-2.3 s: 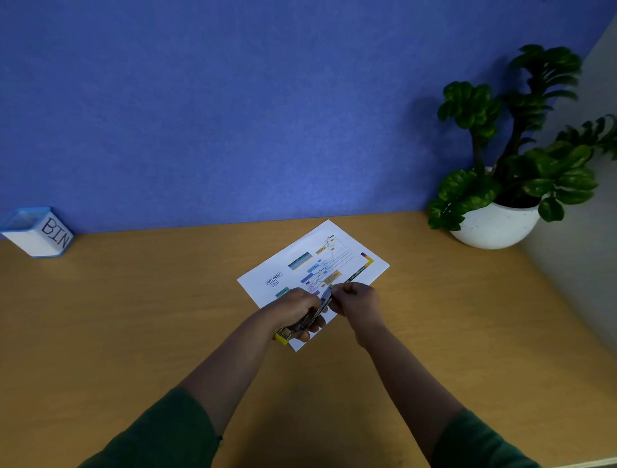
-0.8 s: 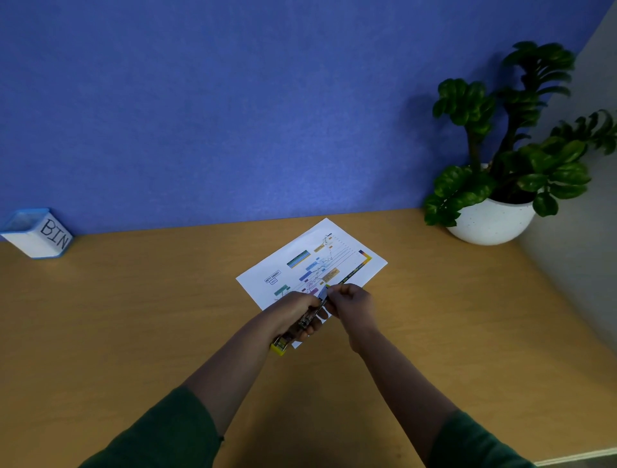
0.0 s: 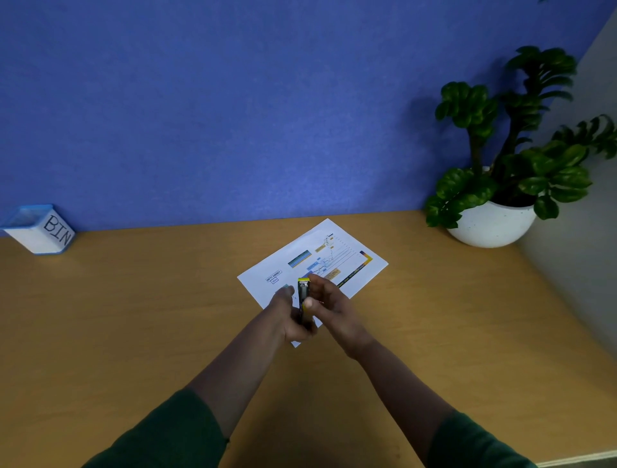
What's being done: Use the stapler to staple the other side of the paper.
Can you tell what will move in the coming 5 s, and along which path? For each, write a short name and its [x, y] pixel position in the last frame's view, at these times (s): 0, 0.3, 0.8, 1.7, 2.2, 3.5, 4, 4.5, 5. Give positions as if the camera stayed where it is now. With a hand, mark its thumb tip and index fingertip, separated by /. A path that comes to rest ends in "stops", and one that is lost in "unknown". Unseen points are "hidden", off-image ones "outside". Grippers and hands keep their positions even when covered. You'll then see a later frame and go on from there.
yellow and silver stapler: [305, 303] [325, 309] [347, 321] [329, 303] [311, 319] [311, 316] [315, 314] [317, 314] [332, 322]
left hand: [297, 288]/[317, 300] [306, 282]/[336, 314] [305, 289]/[318, 320] [279, 305]/[278, 305] [282, 303]/[281, 305] [296, 295]/[295, 297] [308, 288]/[305, 298] [298, 312]/[293, 309] [290, 320]/[284, 315]
right hand: [302, 302]/[304, 277] [329, 271]/[314, 286] [350, 297]/[344, 299] [322, 307]/[327, 315] [298, 348]/[314, 318] [308, 330]/[317, 311] [309, 331]/[319, 308] [310, 330]/[321, 312] [308, 330]/[323, 332]

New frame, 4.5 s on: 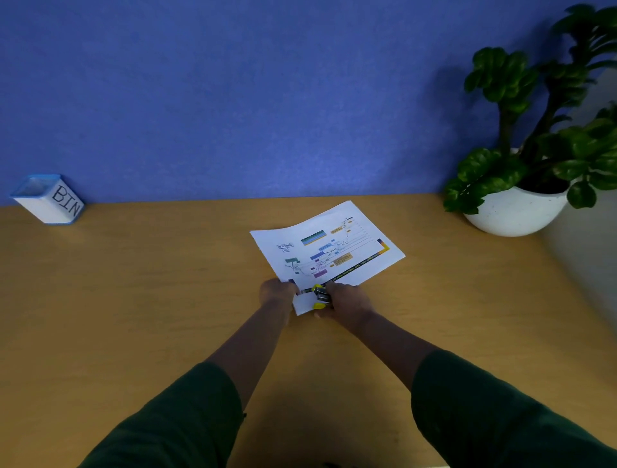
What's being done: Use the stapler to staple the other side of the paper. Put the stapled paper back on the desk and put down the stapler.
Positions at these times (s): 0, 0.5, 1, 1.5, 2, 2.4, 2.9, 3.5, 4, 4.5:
yellow and silver stapler: [322, 296] [337, 306] [319, 339] [316, 333] [318, 332] [319, 331] [326, 333] [352, 324] [391, 289] [386, 240]
left hand: [302, 293]/[298, 290] [294, 301]/[288, 296] [301, 304]/[290, 299] [305, 304]/[293, 300] [308, 303]/[297, 297] [311, 301]/[299, 296] [308, 299]/[298, 289] [309, 309]/[303, 293] [280, 290]/[286, 270] [266, 225]/[276, 226]
right hand: [314, 313]/[327, 294] [312, 313]/[328, 315] [312, 307]/[308, 334] [300, 309]/[298, 319] [302, 305]/[299, 315] [302, 303]/[301, 313] [309, 304]/[306, 320] [327, 301]/[336, 320] [369, 294]/[375, 294] [360, 249]/[380, 226]

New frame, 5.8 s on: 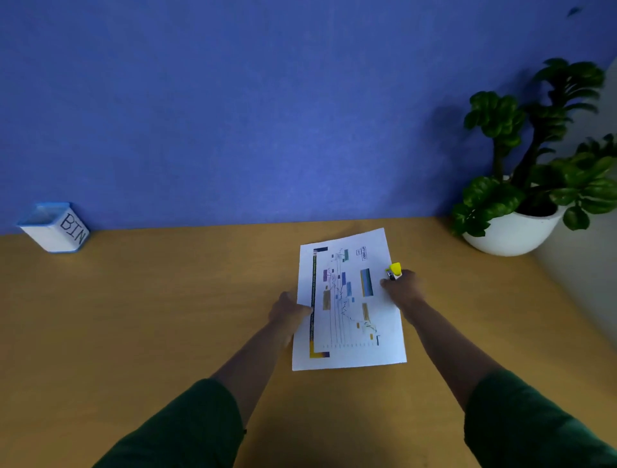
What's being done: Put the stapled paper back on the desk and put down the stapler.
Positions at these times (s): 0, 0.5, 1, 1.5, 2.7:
yellow and silver stapler: [394, 272] [402, 290] [417, 260] [405, 248] [437, 266]
white paper sheets with printed chart: [347, 300] [354, 308] [386, 285] [377, 265] [380, 266]
left hand: [311, 310]/[298, 299] [329, 329]/[313, 301] [335, 329]/[319, 298] [334, 330]/[321, 301] [353, 349]/[352, 314]
right hand: [385, 282]/[385, 281] [400, 299]/[402, 297] [415, 267]/[420, 263] [408, 254]/[409, 255] [438, 273]/[454, 271]

